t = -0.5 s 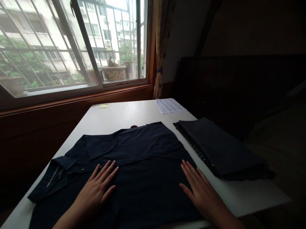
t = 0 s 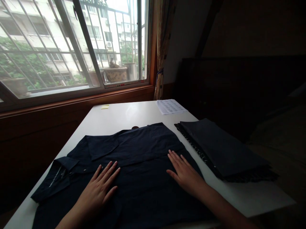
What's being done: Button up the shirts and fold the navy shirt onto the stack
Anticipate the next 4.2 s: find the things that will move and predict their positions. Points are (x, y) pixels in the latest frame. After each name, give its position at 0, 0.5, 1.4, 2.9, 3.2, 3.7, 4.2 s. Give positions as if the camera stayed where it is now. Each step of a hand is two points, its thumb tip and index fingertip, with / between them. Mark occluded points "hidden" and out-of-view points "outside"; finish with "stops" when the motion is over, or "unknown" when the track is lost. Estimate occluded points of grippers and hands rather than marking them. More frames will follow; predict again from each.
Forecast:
right hand: (168, 171)/(167, 154) (181, 162)/(183, 151) (182, 143)/(182, 137) (172, 155)/(174, 144) (175, 154)/(177, 143) (176, 154)/(178, 143) (178, 163)/(174, 153)

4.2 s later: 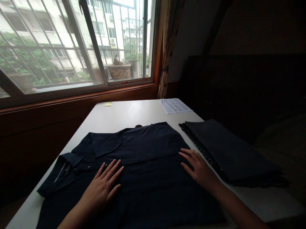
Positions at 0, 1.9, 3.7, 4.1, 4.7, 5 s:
navy button-up shirt: (136, 171) (134, 175) (134, 168) (134, 167) (133, 165) (134, 165)
right hand: (183, 164)/(179, 154) (233, 194)/(222, 189) (178, 136)/(177, 135) (125, 149)/(120, 142) (120, 145)/(120, 143) (124, 145)/(123, 141)

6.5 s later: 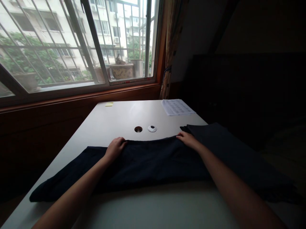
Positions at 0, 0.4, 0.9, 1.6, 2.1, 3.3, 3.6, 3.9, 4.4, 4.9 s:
navy button-up shirt: (133, 165) (133, 164) (127, 163) (127, 163) (127, 165) (128, 165) (128, 165) (128, 165) (132, 167) (131, 167)
left hand: (126, 142)/(126, 143) (127, 141)/(128, 138) (150, 175)/(150, 160) (149, 185)/(151, 166) (154, 192)/(159, 172) (164, 200)/(170, 178) (163, 199)/(170, 178) (159, 180)/(162, 164) (125, 159)/(128, 146) unknown
right hand: (177, 136)/(177, 137) (176, 136)/(175, 135) (156, 157)/(154, 147) (181, 172)/(179, 157) (198, 170)/(198, 170) (208, 165)/(202, 159) (214, 169)/(200, 159) (170, 155)/(167, 146) (176, 154)/(175, 143) (173, 152)/(174, 141)

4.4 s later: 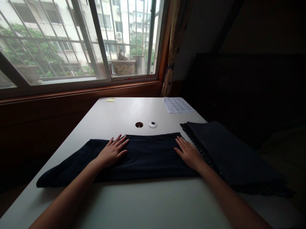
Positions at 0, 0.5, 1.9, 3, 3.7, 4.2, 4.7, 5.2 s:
right hand: (175, 149)/(175, 139) (173, 147)/(174, 136) (173, 144)/(173, 135) (174, 145)/(174, 136) (175, 145)/(174, 137) (174, 145)/(174, 137) (154, 150)/(153, 139) (131, 170)/(131, 152)

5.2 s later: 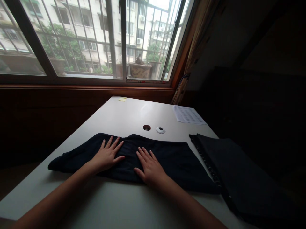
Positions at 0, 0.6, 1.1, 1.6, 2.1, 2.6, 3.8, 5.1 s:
navy button-up shirt: (134, 160) (134, 160) (134, 160) (135, 160) (132, 161) (118, 154) (151, 163) (155, 161)
left hand: (124, 157)/(124, 142) (115, 149)/(117, 139) unknown
right hand: (135, 170)/(137, 152) (183, 165)/(185, 153) (191, 163)/(189, 156) (199, 174)/(205, 177) (193, 149)/(193, 147) (70, 184)/(77, 163) (189, 161)/(186, 154) (154, 179)/(148, 173)

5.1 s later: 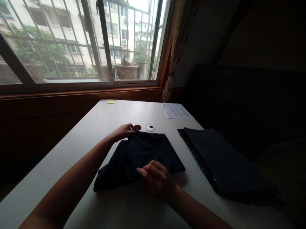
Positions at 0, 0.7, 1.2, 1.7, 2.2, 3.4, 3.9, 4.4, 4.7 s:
navy button-up shirt: (143, 158) (134, 160) (133, 164) (137, 164) stops
left hand: (138, 131)/(135, 131) (116, 140)/(117, 138) (142, 139)/(142, 138) (154, 135)/(153, 133) (157, 135)/(155, 133) (156, 134)/(155, 132) (155, 134)/(154, 133) (155, 135)/(153, 132) (154, 135)/(150, 135)
right hand: (142, 176)/(136, 171) (108, 196)/(111, 188) (150, 166)/(147, 154) (170, 174)/(167, 165) (176, 172)/(174, 173) (177, 172)/(174, 175) stops

